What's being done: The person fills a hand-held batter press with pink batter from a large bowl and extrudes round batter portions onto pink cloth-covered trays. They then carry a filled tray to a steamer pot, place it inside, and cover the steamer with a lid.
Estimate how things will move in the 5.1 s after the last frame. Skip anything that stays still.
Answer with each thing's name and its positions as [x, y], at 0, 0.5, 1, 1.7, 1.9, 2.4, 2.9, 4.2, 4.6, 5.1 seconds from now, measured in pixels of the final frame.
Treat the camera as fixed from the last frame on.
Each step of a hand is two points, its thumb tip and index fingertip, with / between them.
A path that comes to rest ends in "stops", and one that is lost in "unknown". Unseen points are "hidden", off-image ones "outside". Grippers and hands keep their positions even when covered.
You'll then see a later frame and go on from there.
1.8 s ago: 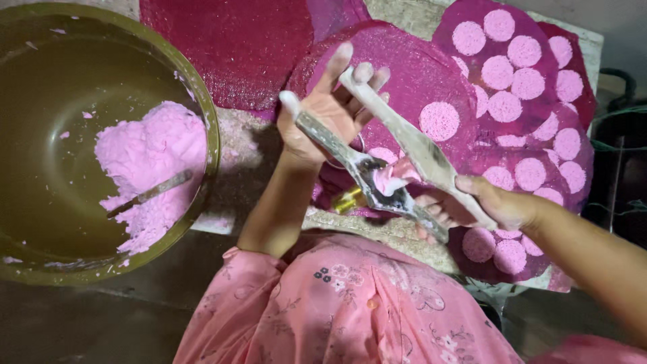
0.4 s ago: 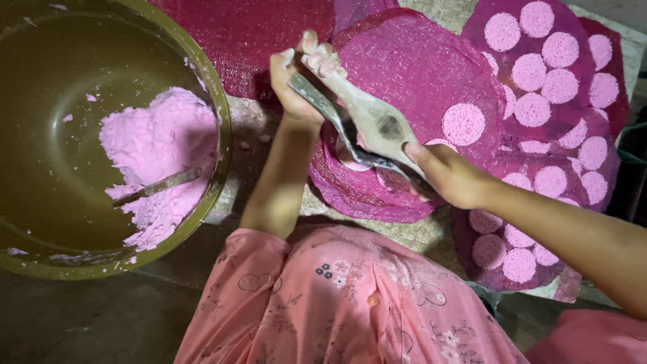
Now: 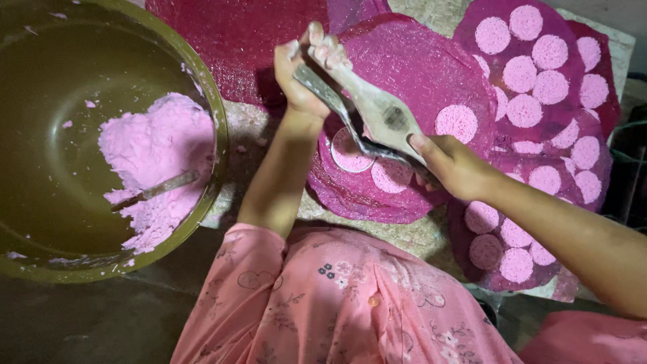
hand-held batter press with brass nozzle: [376, 125] [390, 115] [474, 138] [498, 140] [491, 138] [395, 120] [370, 113] [377, 85] [386, 80] [445, 89]
white ring mold: [353, 150] [353, 150] [361, 134] [353, 118] stops
left hand: [294, 44]/[313, 48] [324, 75]/[335, 78] [360, 167]/[355, 90] [336, 134]/[331, 132] [343, 148]/[338, 145] [290, 30]/[333, 47] [267, 52]/[297, 70] [284, 4]/[313, 27] [317, 82]/[331, 85] [351, 151]/[346, 84]
right hand: [419, 134]/[418, 169] [435, 158]/[404, 150] [506, 190]/[460, 169] [522, 202]/[481, 159] [514, 195]/[464, 161] [444, 125]/[433, 164] [406, 116]/[417, 147] [414, 92]/[416, 104] [424, 99]/[419, 127] [474, 129]/[437, 139]

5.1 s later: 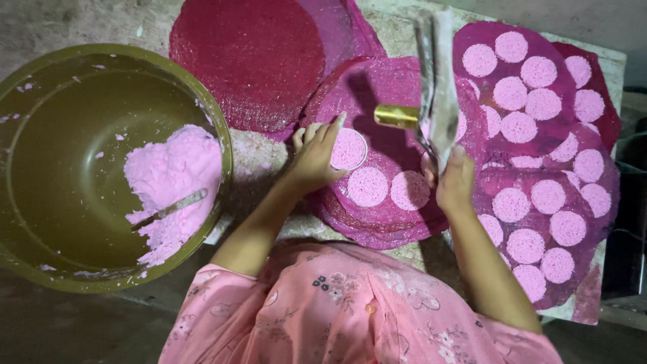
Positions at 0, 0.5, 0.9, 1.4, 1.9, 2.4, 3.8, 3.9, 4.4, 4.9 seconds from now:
hand-held batter press with brass nozzle: [433, 113] [470, 140] [329, 291] [194, 254] [121, 170] [46, 180] [75, 124] [35, 115] [83, 167] [73, 145]
white ring mold: [347, 149] [356, 98] [362, 98] stops
flat metal batter knife: [170, 209] [170, 209] [170, 209] [170, 209] [170, 209] [155, 185] [136, 143] [157, 150] [109, 177] outside
left hand: [347, 175]/[339, 114] [406, 163]/[414, 82] [356, 295]/[364, 285] [183, 251]/[194, 230] [130, 206]/[148, 202] [66, 219]/[58, 190] [113, 159]/[118, 144] [81, 155]/[86, 147] [114, 177]/[85, 145] [98, 161]/[79, 145]
right hand: [463, 149]/[431, 161] [466, 199]/[445, 198] [388, 310]/[400, 247] [278, 298]/[294, 265] [160, 151]/[124, 117] [216, 171]/[208, 168] [168, 158]/[141, 128] [189, 162]/[164, 139] [152, 178]/[124, 166] [131, 183]/[33, 150]

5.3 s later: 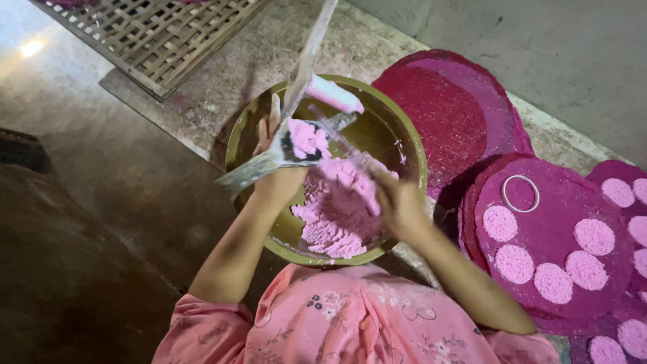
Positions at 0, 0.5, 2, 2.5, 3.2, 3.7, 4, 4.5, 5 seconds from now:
hand-held batter press with brass nozzle: [295, 131] [297, 137] [298, 153] [273, 127] [475, 287] [574, 261] outside [623, 275] [550, 268]
white ring mold: [521, 193] [521, 193] [521, 193] [521, 193] [521, 193] [521, 193] [521, 193] [493, 228] [497, 232]
flat metal batter knife: [344, 145] [365, 183] [341, 180] [334, 214] stops
round pink mesh tray: [548, 233] [548, 233] [548, 233] [548, 233] [548, 233] [548, 233] [524, 233] [543, 224] [543, 224]
left hand: [309, 148]/[293, 119] [301, 148]/[279, 103] [294, 158]/[279, 116] [283, 173]/[283, 155] [469, 304]/[485, 277] [524, 248]/[550, 226] [486, 184]/[482, 167] [473, 255]/[488, 241] [495, 167]/[551, 175]
right hand: [375, 187]/[368, 168] [390, 196]/[369, 189] [370, 196]/[355, 180] [358, 192]/[349, 157] [506, 318]/[521, 291] [614, 349]/[552, 303] outside/[596, 320] [626, 340]/[576, 300] [592, 296]/[533, 314]

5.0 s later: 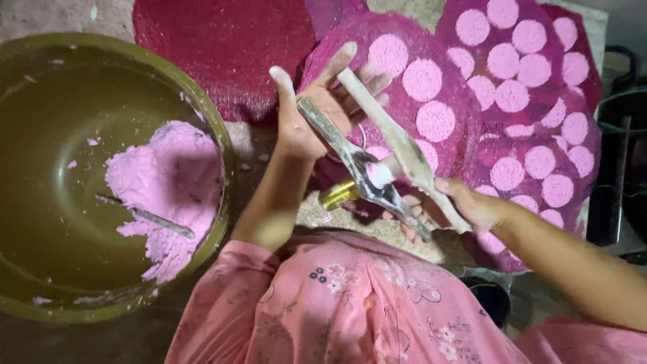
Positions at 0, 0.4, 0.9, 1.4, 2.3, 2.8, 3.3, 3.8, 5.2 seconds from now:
hand-held batter press with brass nozzle: [384, 170] [360, 115] [365, 112] [349, 118] [403, 87] [505, 129] [536, 161] [350, 288] [35, 202]
white ring mold: [346, 142] [346, 142] [346, 142] [346, 142] [346, 142] [356, 125] [389, 125] [386, 113] [386, 113]
left hand: [273, 82]/[347, 59] [249, 49]/[277, 59] [281, 60]/[296, 69] [260, 60]/[282, 70] [339, 115]/[327, 69] [352, 155]/[350, 89] [390, 146]/[397, 87] [359, 279]/[358, 265] [75, 229]/[64, 205]
right hand: [434, 174]/[397, 209] [411, 122]/[415, 165] [406, 123]/[417, 141] [388, 127]/[403, 164] [449, 130]/[413, 132] [532, 171]/[484, 155] [540, 209]/[503, 185] [418, 294]/[413, 237] [143, 174]/[74, 159]

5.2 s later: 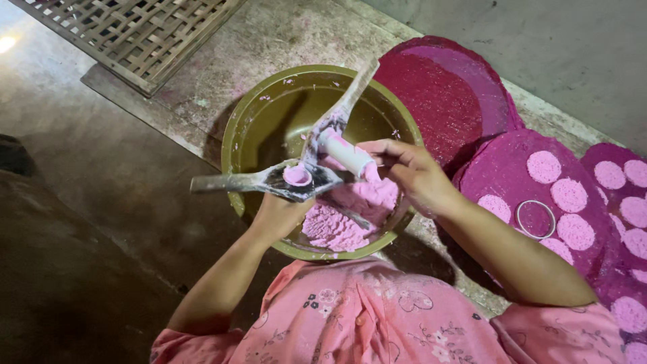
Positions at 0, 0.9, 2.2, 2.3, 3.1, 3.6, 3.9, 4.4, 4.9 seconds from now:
hand-held batter press with brass nozzle: [311, 167] [259, 159] [258, 154] [278, 160] [317, 169] [325, 164] [295, 138] [327, 165] [317, 164]
flat metal batter knife: [344, 210] hidden [366, 218] [386, 200] [355, 183] [392, 182] [364, 155] [392, 177] [386, 174]
left hand: [312, 195]/[317, 177] [282, 166]/[263, 143] [276, 169]/[258, 144] [288, 175]/[275, 146] [330, 190]/[320, 158] [328, 187]/[327, 148] [307, 165]/[307, 155] [343, 187]/[336, 145] [318, 173]/[323, 142]
right hand: [392, 179]/[361, 152] [338, 190]/[329, 178] [384, 226]/[364, 217] [405, 203]/[390, 201] [400, 202]/[385, 186] [375, 194]/[375, 184] [404, 183]/[395, 166] [370, 195]/[355, 178] [361, 190]/[350, 175]

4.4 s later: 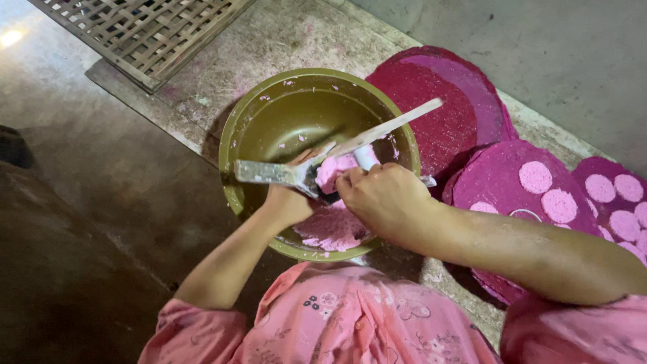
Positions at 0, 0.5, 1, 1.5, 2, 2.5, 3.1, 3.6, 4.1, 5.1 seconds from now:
hand-held batter press with brass nozzle: [321, 166] [311, 164] [316, 164] [312, 161] [284, 133] [274, 123] [445, 214] [507, 306] [626, 244] [583, 234]
flat metal batter knife: [384, 180] [378, 176] [379, 179] [375, 183] [329, 169] [334, 175] [314, 212] stops
left hand: [336, 188]/[331, 146] [312, 173]/[318, 143] [334, 184]/[332, 157] [321, 187]/[320, 147] [298, 140]/[286, 117] [291, 132]/[266, 106] [394, 234]/[404, 225] [454, 325]/[475, 312] [597, 261]/[600, 227] [528, 164]/[545, 158]
right hand: [361, 196]/[347, 178] [352, 190]/[342, 175] [358, 186]/[348, 170] [357, 200]/[352, 184] [338, 187]/[331, 160] [349, 192]/[340, 174] [546, 199]/[516, 138] [537, 347]/[598, 352] outside/[608, 282] [641, 265]/[598, 288]

